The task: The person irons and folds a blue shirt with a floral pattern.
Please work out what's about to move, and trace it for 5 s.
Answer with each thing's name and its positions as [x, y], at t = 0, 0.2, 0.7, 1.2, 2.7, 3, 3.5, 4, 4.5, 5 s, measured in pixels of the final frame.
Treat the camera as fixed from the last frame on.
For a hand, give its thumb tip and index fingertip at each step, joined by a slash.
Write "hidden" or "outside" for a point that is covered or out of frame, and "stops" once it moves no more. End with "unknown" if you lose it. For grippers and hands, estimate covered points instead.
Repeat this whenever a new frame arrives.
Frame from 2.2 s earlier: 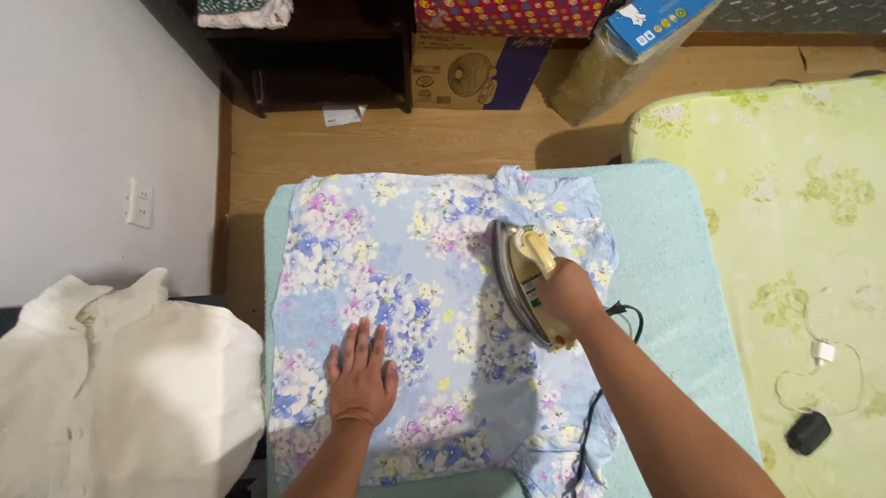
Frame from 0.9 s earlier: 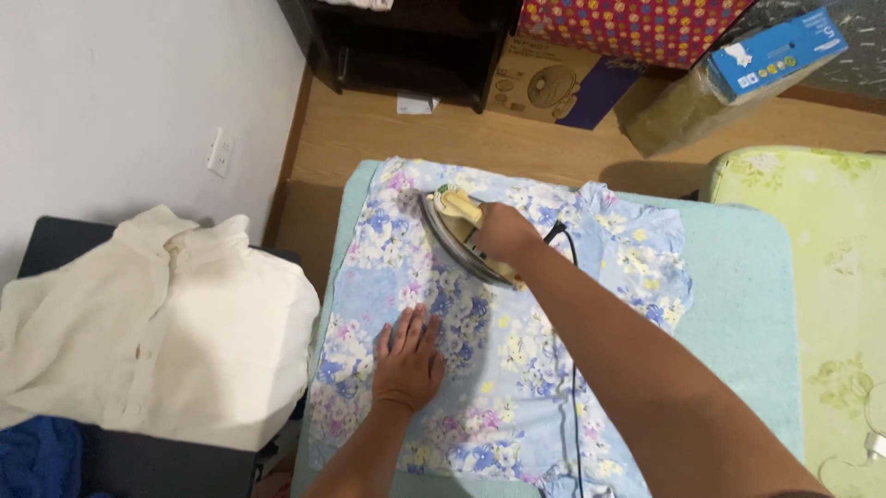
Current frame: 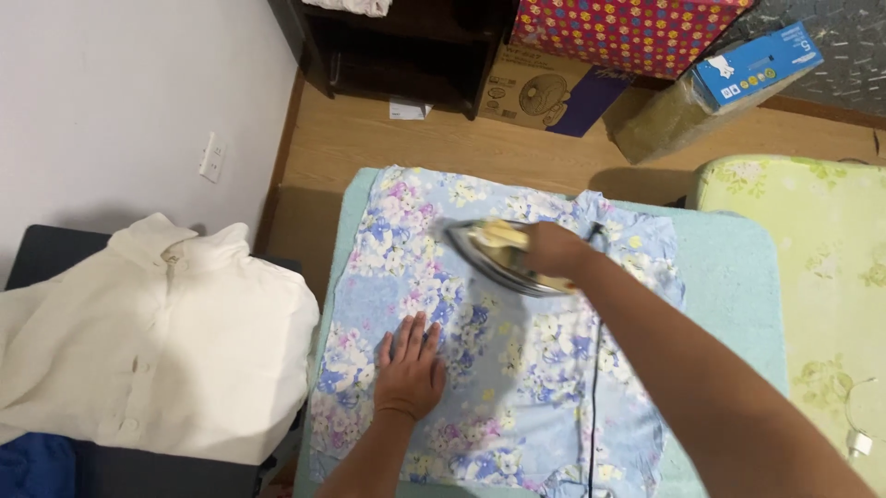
cream and silver clothes iron: [512, 257] [449, 242] [531, 270] [585, 269] [851, 436] [823, 442] [799, 469] [777, 439] stops
blue floral shirt: [491, 336] [491, 336] [491, 336] [491, 336] [548, 356] [559, 361] [532, 359] [504, 354] [467, 347] [501, 325]
left hand: [438, 361]/[434, 323] [438, 361]/[432, 323] [434, 359]/[432, 324] [433, 359]/[430, 323] [658, 449]/[630, 420] [643, 451]/[633, 433] [628, 420]/[610, 417] [617, 415]/[608, 408] [428, 379]/[455, 406] [368, 350]/[370, 345]
right hand: [524, 264]/[518, 243] [461, 247]/[456, 229] [543, 274]/[546, 262] [587, 268]/[594, 256] [761, 452]/[772, 430] [741, 458]/[750, 434] [726, 481]/[740, 462] [589, 418]/[586, 398] [612, 359]/[594, 340] [697, 412]/[680, 395]

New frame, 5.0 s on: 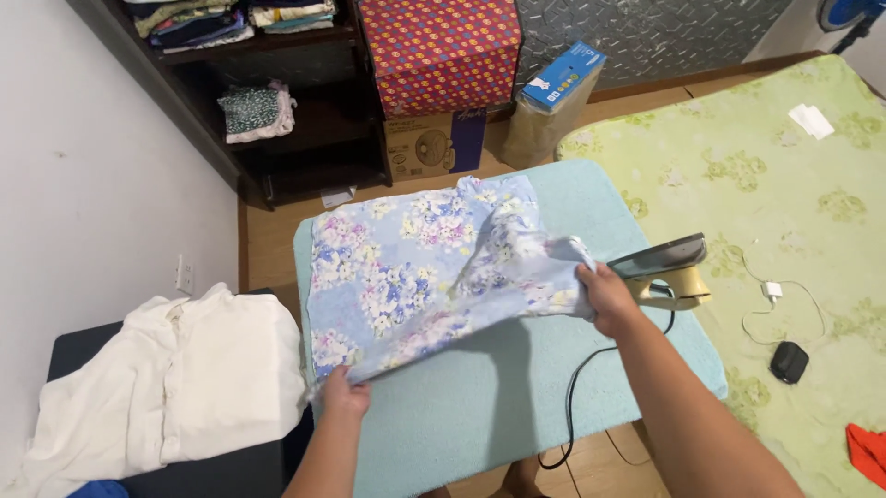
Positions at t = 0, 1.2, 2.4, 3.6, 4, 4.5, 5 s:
cream and silver clothes iron: [663, 273] [663, 273] [663, 273] [663, 273] [663, 273] [663, 273] [637, 253]
blue floral shirt: [429, 277] [439, 320] [432, 336] [461, 320] [459, 321] [472, 319] [472, 319]
left hand: [344, 361]/[346, 357] [324, 424]/[321, 426] [406, 250]/[403, 237] [470, 202]/[461, 192] [491, 229]/[494, 223] [540, 276]/[530, 246] [522, 245]/[508, 228]
right hand: [577, 265]/[568, 265] [597, 347]/[592, 348] [542, 289]/[546, 279] [545, 289]/[552, 295] [545, 290]/[554, 293] [599, 322]/[603, 322] [622, 295]/[623, 282]

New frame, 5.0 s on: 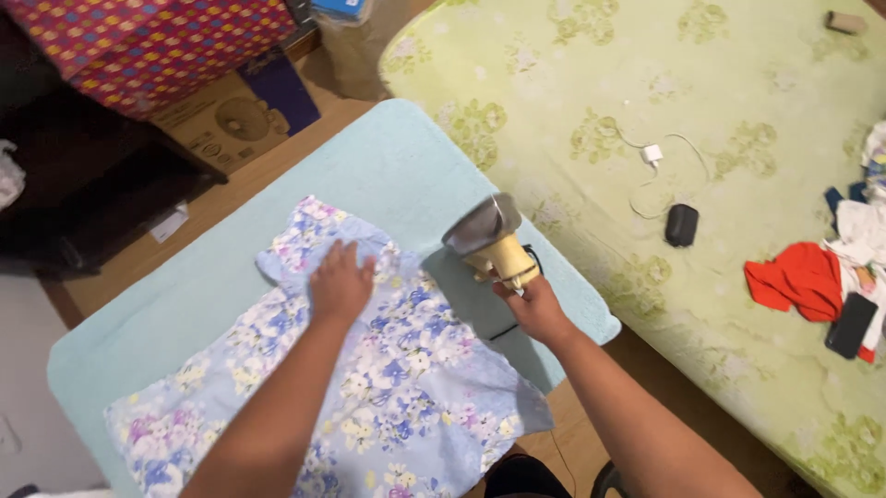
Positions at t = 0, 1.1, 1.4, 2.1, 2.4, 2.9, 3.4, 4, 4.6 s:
cream and silver clothes iron: [493, 242] [387, 298] [373, 299] [378, 281] [368, 277] [326, 226] [309, 224] [334, 250] [308, 219]
blue floral shirt: [339, 387] [315, 392] [317, 384] [317, 379] [321, 379] [336, 383] [326, 383] [336, 384] [336, 384]
left hand: [372, 261]/[351, 242] [306, 218]/[289, 207] [305, 217]/[290, 204] [312, 202]/[300, 198] [304, 193]/[296, 197] [271, 247]/[264, 249] [250, 249]/[237, 243] [271, 345]/[260, 320] [273, 350]/[261, 323]
right hand: [497, 289]/[493, 272] [371, 300]/[389, 304] [367, 310]/[379, 302] [368, 277]/[378, 271] [364, 282]/[368, 274] [320, 217]/[328, 209] [311, 213]/[314, 205] [337, 247]/[331, 232] [308, 208]/[309, 202]

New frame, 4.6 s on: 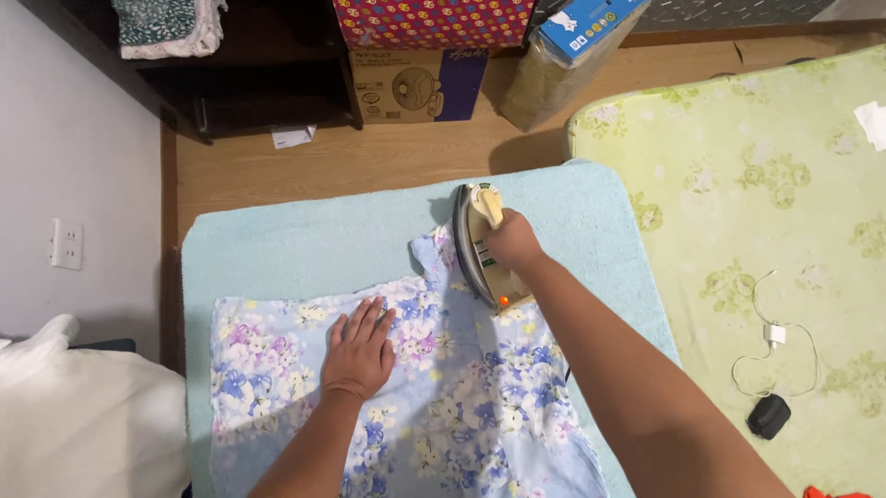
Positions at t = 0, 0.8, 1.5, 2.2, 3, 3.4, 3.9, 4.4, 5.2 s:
cream and silver clothes iron: [489, 246] [468, 269] [492, 261] [497, 245] [455, 275] [447, 277] [481, 273] [493, 242] [473, 277]
right hand: [489, 233]/[488, 225] [462, 259]/[459, 253] [492, 242]/[496, 233] [496, 236]/[496, 230] [451, 270]/[449, 260] [438, 279]/[444, 268] [478, 265]/[485, 249] [495, 232]/[495, 223] [469, 276]/[472, 267]

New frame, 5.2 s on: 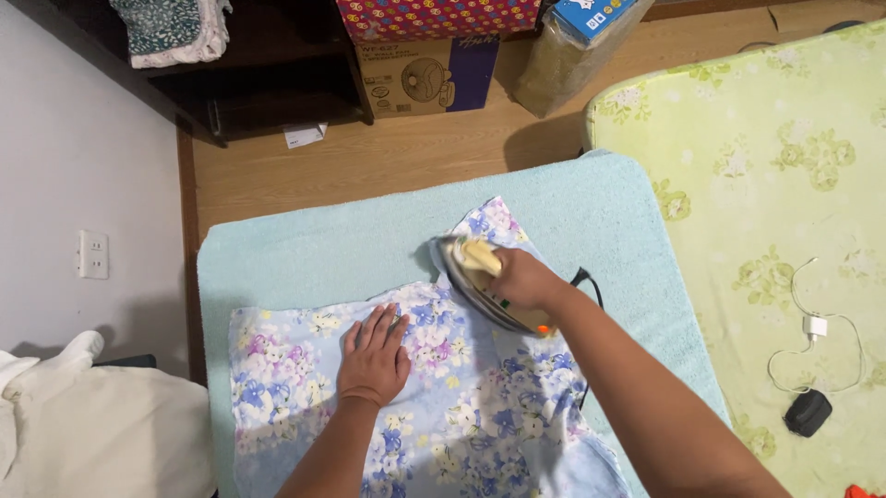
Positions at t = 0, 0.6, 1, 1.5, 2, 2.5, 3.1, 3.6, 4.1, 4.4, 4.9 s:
cream and silver clothes iron: [491, 282] [520, 292] [513, 260] [464, 283] [481, 290] [519, 251] [528, 269] [516, 362] [509, 352] [507, 337] [483, 327]
left hand: [401, 351]/[404, 316] [402, 351]/[404, 318] [402, 352]/[404, 318] [402, 353]/[404, 319] [401, 351]/[404, 317] [402, 347]/[404, 314] [402, 347]/[405, 315] [398, 346]/[403, 316] [405, 288]/[399, 281] [446, 256]/[427, 248] [450, 237]/[452, 232]
right hand: [487, 282]/[490, 271] [518, 278]/[523, 269] [509, 253]/[510, 246] [461, 288]/[461, 275] [472, 286]/[480, 278] [522, 238]/[524, 231] [528, 259]/[525, 248] [504, 372]/[508, 351] [492, 370]/[498, 349] [496, 344]/[499, 326] [474, 333]/[477, 322]

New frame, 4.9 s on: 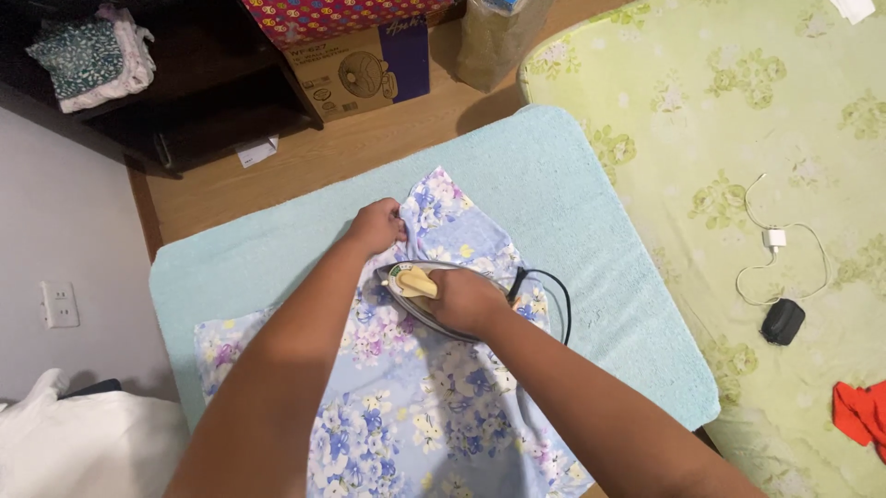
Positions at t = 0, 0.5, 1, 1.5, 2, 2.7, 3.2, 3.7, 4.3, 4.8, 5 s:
cream and silver clothes iron: [438, 296] [423, 303] [414, 311] [410, 312] [364, 315] [271, 359] [370, 332] [295, 356] [196, 381] [338, 338] [359, 333]
blue floral shirt: [395, 380] [397, 381] [402, 396] [399, 399] [394, 401] [370, 428] [371, 434] [368, 432] [352, 456] [377, 435] [366, 440]
left hand: [402, 221]/[404, 216] [333, 298]/[321, 288] [302, 328]/[304, 311] [269, 343]/[259, 326] [200, 340]/[193, 335] [247, 447]/[229, 454] [225, 418]/[218, 418] [218, 368]/[209, 364] [241, 484]/[212, 475] [248, 478]/[244, 480] [234, 486]/[231, 488]
right hand: [428, 303]/[433, 293] [408, 314]/[415, 301] [411, 319]/[411, 305] [406, 319]/[406, 304] [363, 321]/[361, 306] [259, 365]/[262, 345] [370, 337]/[367, 316] [288, 367]/[291, 347] [188, 387]/[197, 364] [330, 345]/[335, 323] [357, 340]/[358, 318]

